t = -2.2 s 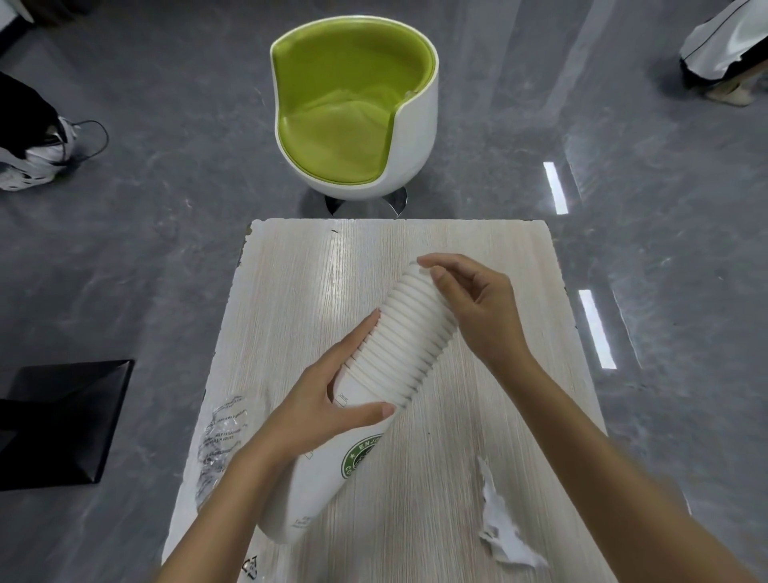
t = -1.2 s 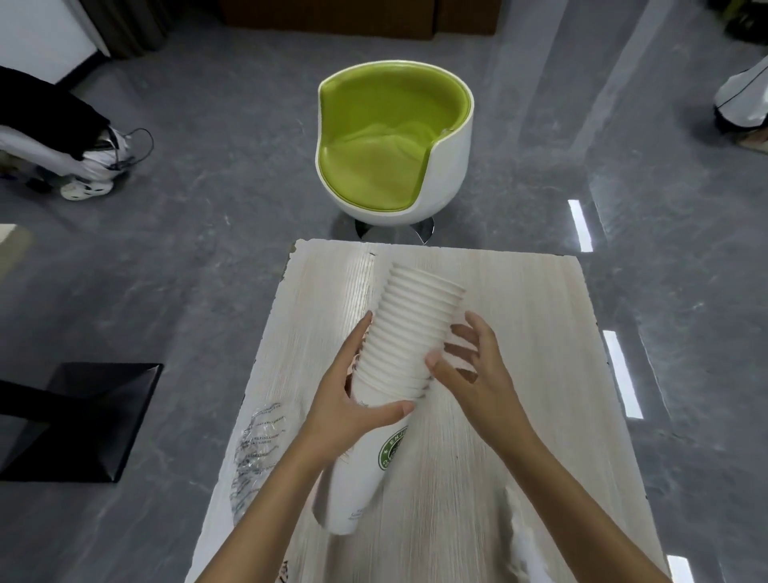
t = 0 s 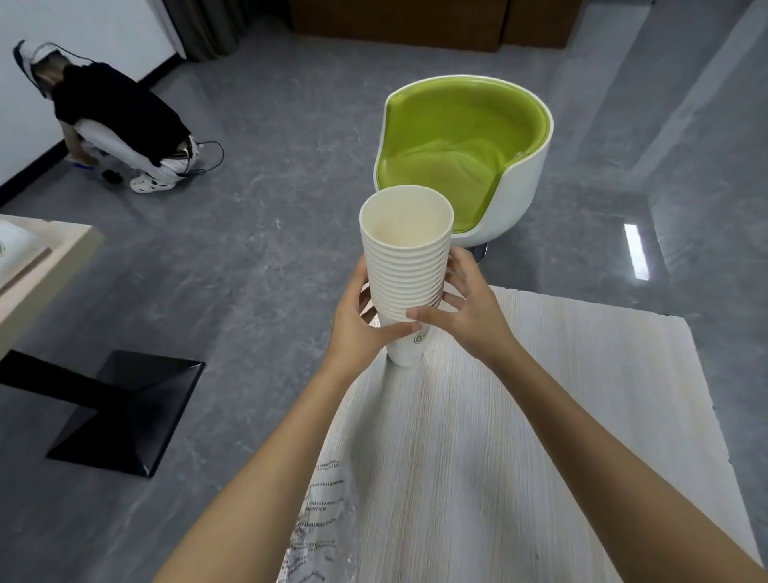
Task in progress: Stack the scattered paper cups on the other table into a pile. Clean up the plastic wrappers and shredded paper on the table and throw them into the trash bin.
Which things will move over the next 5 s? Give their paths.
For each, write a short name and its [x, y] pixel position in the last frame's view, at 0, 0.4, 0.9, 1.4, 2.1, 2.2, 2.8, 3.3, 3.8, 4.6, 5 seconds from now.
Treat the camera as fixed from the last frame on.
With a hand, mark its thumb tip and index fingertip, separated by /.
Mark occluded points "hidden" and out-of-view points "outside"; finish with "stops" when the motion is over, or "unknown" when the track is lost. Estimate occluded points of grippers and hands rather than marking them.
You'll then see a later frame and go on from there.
clear printed plastic wrapper: [322, 527] [322, 527] [322, 527] [322, 527] [322, 527] [322, 527] outside outside outside outside outside
left hand: [421, 328]/[382, 258] [414, 326]/[381, 262] [413, 321]/[380, 264] [367, 346]/[374, 330] [343, 479]/[355, 465] [334, 492]/[347, 476] outside/[327, 509] [349, 578]/[350, 533] [395, 581]/[411, 552] outside/[480, 563] outside
right hand: [406, 313]/[433, 248] [402, 313]/[434, 246] [410, 312]/[438, 257] [466, 332]/[460, 313] [474, 491]/[461, 472] [469, 507]/[457, 487] [455, 574]/[442, 556] outside outside outside outside

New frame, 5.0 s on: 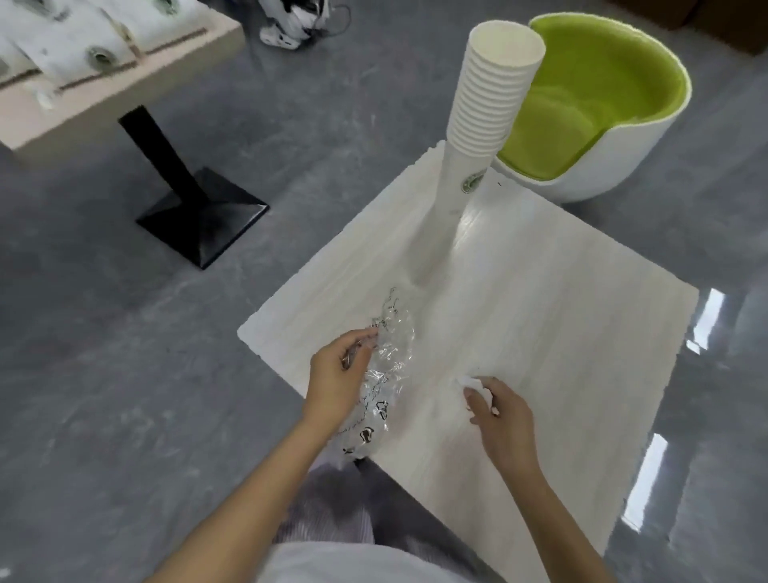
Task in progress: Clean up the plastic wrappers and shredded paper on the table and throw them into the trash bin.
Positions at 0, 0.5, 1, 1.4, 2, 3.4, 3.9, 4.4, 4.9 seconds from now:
clear printed plastic wrapper: [382, 379] [166, 463] outside outside outside outside outside hidden hidden
torn white paper scrap: [476, 389] [88, 474] outside outside outside hidden hidden hidden hidden
left hand: [367, 344]/[376, 331] [88, 457]/[95, 439] outside outside outside outside unknown
right hand: [468, 389]/[461, 383] [197, 419]/[193, 426] outside outside outside outside outside outside outside

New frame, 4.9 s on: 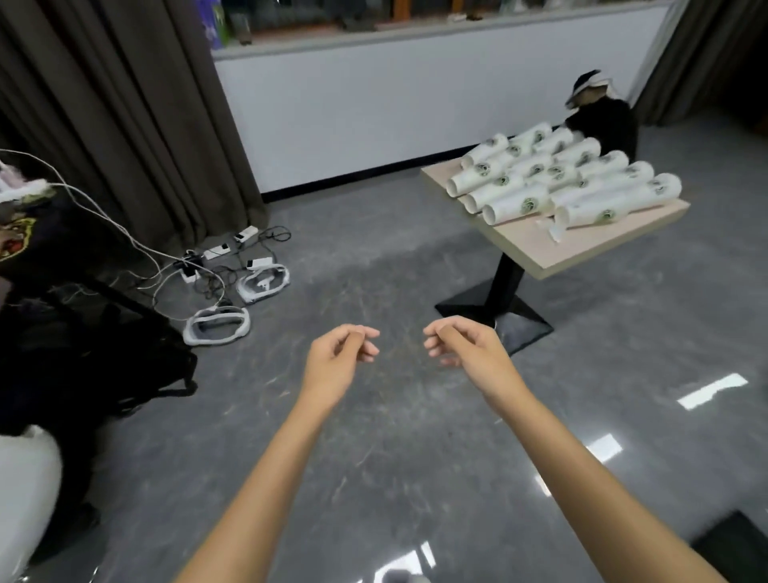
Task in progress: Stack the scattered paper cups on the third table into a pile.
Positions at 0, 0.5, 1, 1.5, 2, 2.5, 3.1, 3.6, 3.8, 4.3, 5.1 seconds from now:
white paper cup with green logo: [475, 178] [475, 178] [475, 178] [475, 178] [477, 178] [472, 179] [472, 177] [467, 179] [468, 173] [470, 165] [470, 162]
left hand: [355, 334]/[376, 336] [424, 228]/[439, 233] [439, 163]/[450, 163] [469, 144]/[476, 145] [481, 177]/[486, 153] [469, 187]/[488, 152] [469, 184]/[488, 147] [463, 182]/[483, 154] [470, 176]/[486, 147] [471, 165]/[491, 142] [471, 163]/[487, 135]
right hand: [438, 327]/[425, 336] [485, 235]/[474, 238] [483, 163]/[472, 163] [504, 147]/[496, 148] [515, 151]/[507, 151] [510, 149]/[503, 151] [514, 149]/[506, 147] [520, 152]/[512, 151] [522, 152]/[514, 151] [527, 156]/[522, 157] [504, 174]/[501, 174]

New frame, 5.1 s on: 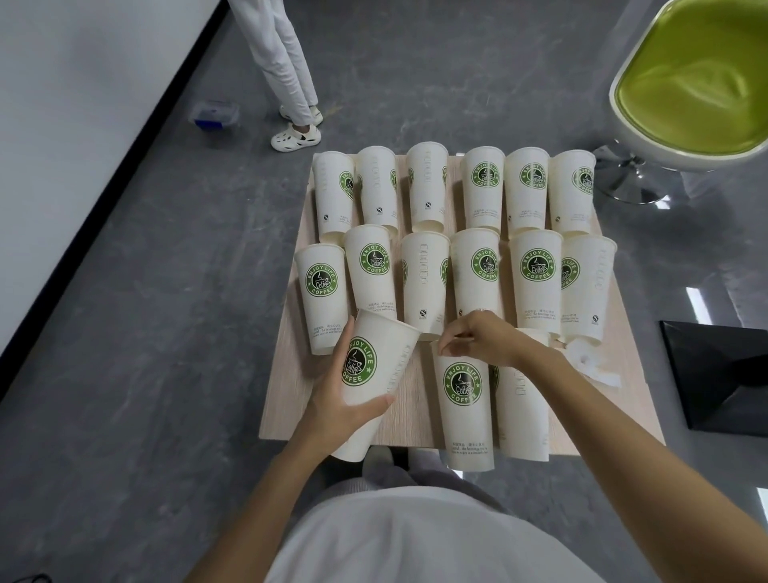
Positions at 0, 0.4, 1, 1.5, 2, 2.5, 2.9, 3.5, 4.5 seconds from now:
white paper cup with green logo: [367, 385] [361, 372] [371, 358] [392, 366] [401, 374] [392, 375] [388, 383] [386, 386] [372, 381]
white paper cup with green logo: [464, 403] [464, 386] [499, 270] [439, 317] [437, 313] [431, 313] [430, 324] [428, 327] [414, 323]
white paper cup with green logo: [522, 399] [522, 399] [522, 399] [522, 399] [522, 399] [522, 399] [522, 399] [477, 402] [506, 282]
left hand: [388, 402]/[354, 322] [379, 394]/[351, 310] [382, 394]/[384, 299] [406, 396]/[407, 304] [423, 385]/[418, 306] [420, 379]/[414, 303] [408, 384]/[400, 313] [406, 387]/[398, 316] [388, 382]/[385, 311]
right hand: [446, 352]/[438, 353] [473, 323]/[465, 326] [566, 236]/[566, 227] [459, 299]/[447, 296] [438, 310]/[421, 303] [432, 313]/[420, 308] [472, 315]/[463, 314] [462, 338]/[450, 342] [585, 240]/[580, 230]

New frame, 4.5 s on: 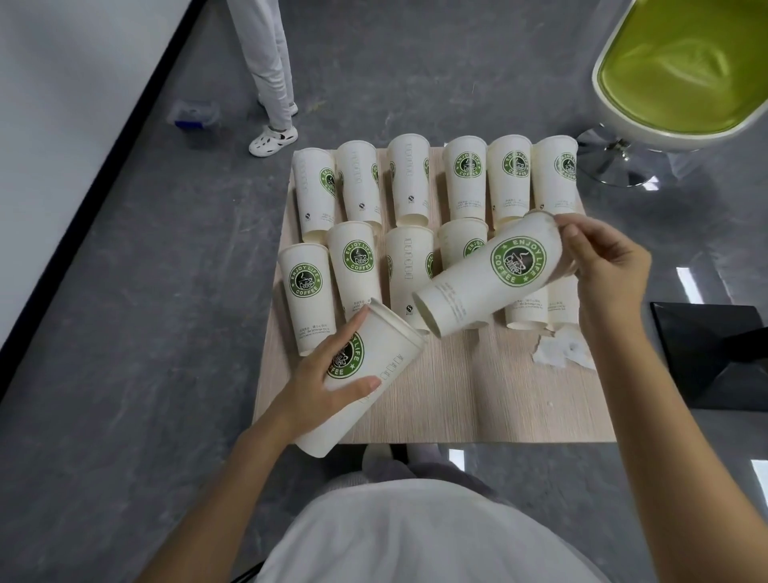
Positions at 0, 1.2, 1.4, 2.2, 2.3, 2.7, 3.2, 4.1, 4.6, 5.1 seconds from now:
white paper cup with green logo: [358, 381] [376, 372] [372, 372] [313, 354] [306, 349] [282, 329] [262, 326] [257, 355] [270, 357] [291, 352]
white paper cup with green logo: [398, 320] [408, 309] [405, 307] [338, 283] [329, 279] [301, 262] [279, 262] [280, 285] [300, 290] [323, 286]
white paper cup with green logo: [490, 274] [414, 300] [410, 299] [337, 270] [328, 266] [299, 247] [276, 247] [275, 271] [299, 280] [322, 275]
white paper cup with green logo: [308, 297] [308, 297] [308, 297] [308, 297] [308, 297] [308, 297] [300, 286] [292, 198] [316, 230] [317, 255]
left hand: [374, 381]/[367, 309] [400, 373]/[387, 297] [398, 372]/[384, 296] [335, 345]/[308, 280] [325, 339]/[296, 275] [298, 319]/[267, 263] [282, 314]/[246, 261] [283, 350]/[238, 282] [295, 356]/[259, 284] [322, 351]/[287, 276]
right hand: [565, 228]/[559, 218] [421, 302]/[406, 287] [417, 299]/[401, 286] [361, 250]/[348, 251] [346, 246]/[335, 247] [303, 232]/[296, 234] [288, 255]/[282, 261] [352, 164]/[334, 160] [378, 188]/[363, 181] [339, 244]/[324, 248]

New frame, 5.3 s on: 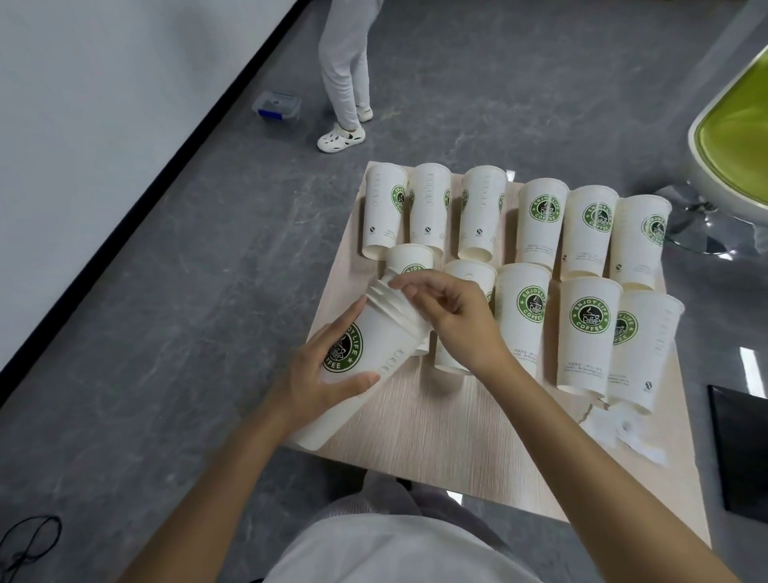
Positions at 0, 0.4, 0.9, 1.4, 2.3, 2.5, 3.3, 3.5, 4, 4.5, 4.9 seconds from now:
white paper cup with green logo: [352, 375] [360, 378] [370, 379] [364, 360] [348, 328] [347, 329] [332, 344] [333, 352] [358, 365] [371, 361] [378, 363]
white paper cup with green logo: [394, 314] [397, 313] [406, 317] [395, 293] [373, 268] [371, 270] [360, 281] [366, 288] [399, 307] [414, 302] [421, 306]
white paper cup with green logo: [398, 307] [402, 306] [411, 309] [398, 284] [376, 260] [374, 262] [363, 273] [369, 280] [405, 299] [419, 294] [426, 298]
white paper cup with green logo: [404, 298] [410, 298] [419, 300] [403, 268] [380, 235] [379, 237] [367, 251] [373, 261] [413, 288] [429, 283] [434, 287]
white paper cup with green logo: [409, 288] [409, 288] [409, 288] [409, 288] [409, 302] [408, 303] [433, 275] [458, 259] [454, 261] [432, 277] [436, 284]
left hand: [378, 377]/[364, 296] [387, 379]/[370, 298] [401, 389]/[379, 299] [388, 361]/[362, 285] [371, 327]/[340, 261] [373, 329]/[340, 261] [359, 345]/[326, 272] [360, 355]/[331, 280] [385, 376]/[370, 292] [399, 372]/[382, 288] [400, 372]/[392, 291]
right hand: [406, 289]/[390, 287] [406, 299]/[386, 286] [413, 300]/[392, 291] [418, 271]/[403, 269] [400, 248]/[392, 252] [399, 254]/[391, 257] [448, 223]/[437, 220] [483, 208]/[473, 206] [496, 217]/[485, 205] [434, 272]/[421, 268] [431, 288]/[416, 276]

